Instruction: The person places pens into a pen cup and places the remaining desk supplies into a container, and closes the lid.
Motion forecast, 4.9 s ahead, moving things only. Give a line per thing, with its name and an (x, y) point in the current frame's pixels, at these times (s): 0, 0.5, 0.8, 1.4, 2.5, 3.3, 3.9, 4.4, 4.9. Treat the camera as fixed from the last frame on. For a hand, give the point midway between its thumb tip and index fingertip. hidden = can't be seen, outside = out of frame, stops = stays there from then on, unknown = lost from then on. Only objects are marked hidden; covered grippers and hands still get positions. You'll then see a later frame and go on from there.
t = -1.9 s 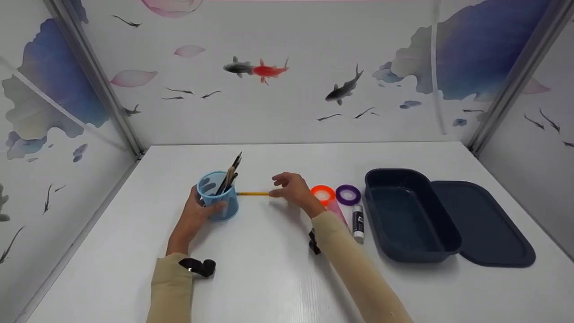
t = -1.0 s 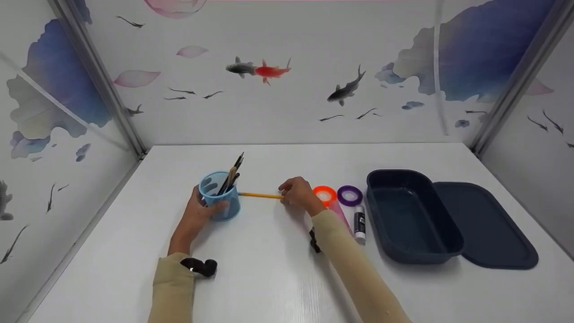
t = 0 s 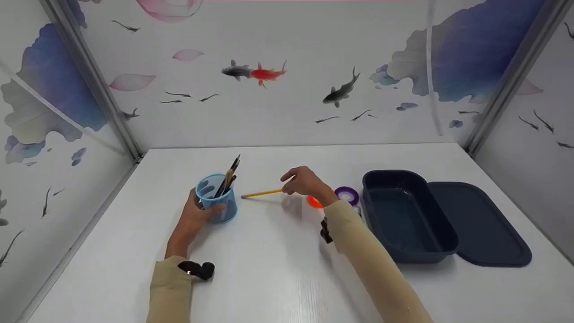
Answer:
yellow pencil: (267, 192) (274, 187) (270, 188) (253, 181) (239, 178) (227, 189) stops
right hand: (287, 187) (286, 169) (283, 166) (269, 153) (262, 158) (246, 173) (240, 180) (248, 177) (278, 175)

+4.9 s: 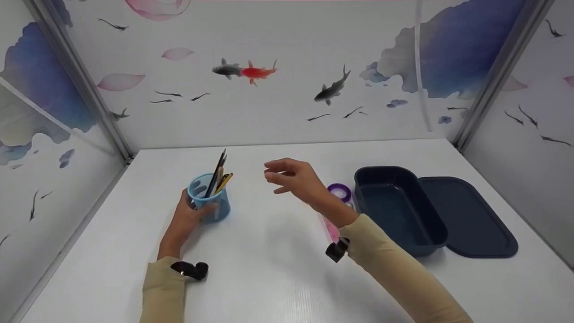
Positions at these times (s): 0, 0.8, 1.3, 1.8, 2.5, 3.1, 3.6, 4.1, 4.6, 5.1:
right hand: (270, 173) (344, 171) (385, 176) (414, 170) (432, 181) (429, 194) stops

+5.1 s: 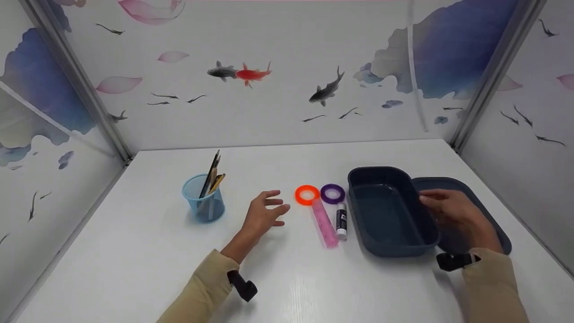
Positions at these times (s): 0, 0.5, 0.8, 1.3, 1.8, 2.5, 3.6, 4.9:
pink ruler: (325, 223) (325, 223) (325, 223) (325, 223) (326, 224) (325, 227) (320, 226) (374, 200)
left hand: (289, 198) (306, 204) (310, 205) (320, 205) (324, 206) (327, 212) (323, 206) (377, 182)

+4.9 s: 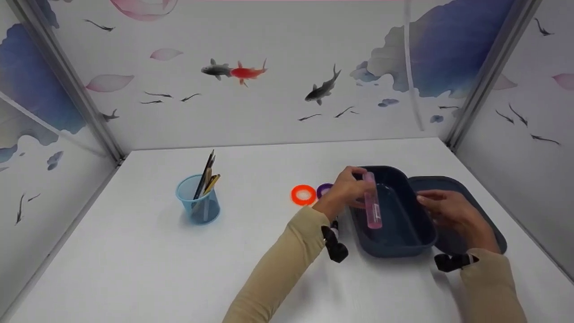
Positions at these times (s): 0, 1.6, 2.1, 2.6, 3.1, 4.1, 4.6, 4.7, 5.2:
pink ruler: (371, 200) hidden (409, 223) stops

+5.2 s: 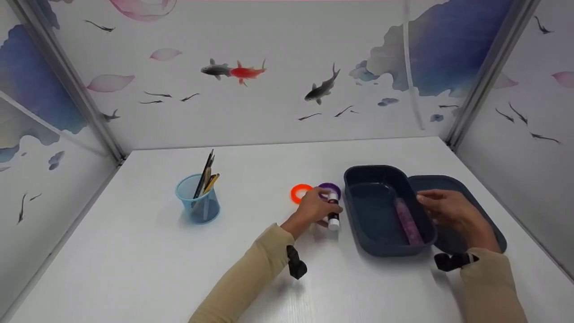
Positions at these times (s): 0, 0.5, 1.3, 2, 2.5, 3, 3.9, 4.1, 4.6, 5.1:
black and white glue stick: (334, 211) (352, 203) (381, 208) (391, 224) (400, 230) stops
left hand: (340, 201) (357, 194) (386, 199) (396, 214) (398, 219) (369, 190) (321, 170) (314, 173) (305, 181) (307, 188)

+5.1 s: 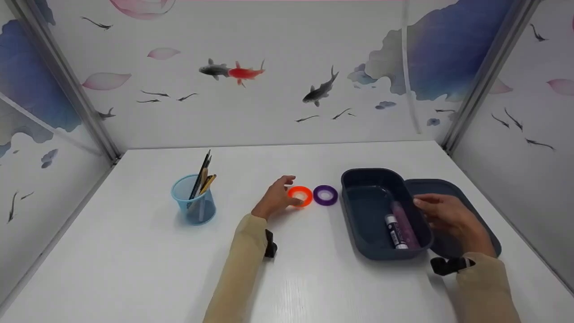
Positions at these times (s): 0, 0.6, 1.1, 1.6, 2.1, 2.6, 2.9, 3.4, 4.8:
orange tape roll: (300, 196) (300, 195) (301, 194) (308, 186) (335, 176) (364, 177) (378, 185) (381, 186) (372, 208)
left hand: (303, 190) (305, 194) (305, 191) (313, 185) (340, 179) (369, 179) (381, 186) (384, 187) (373, 176)

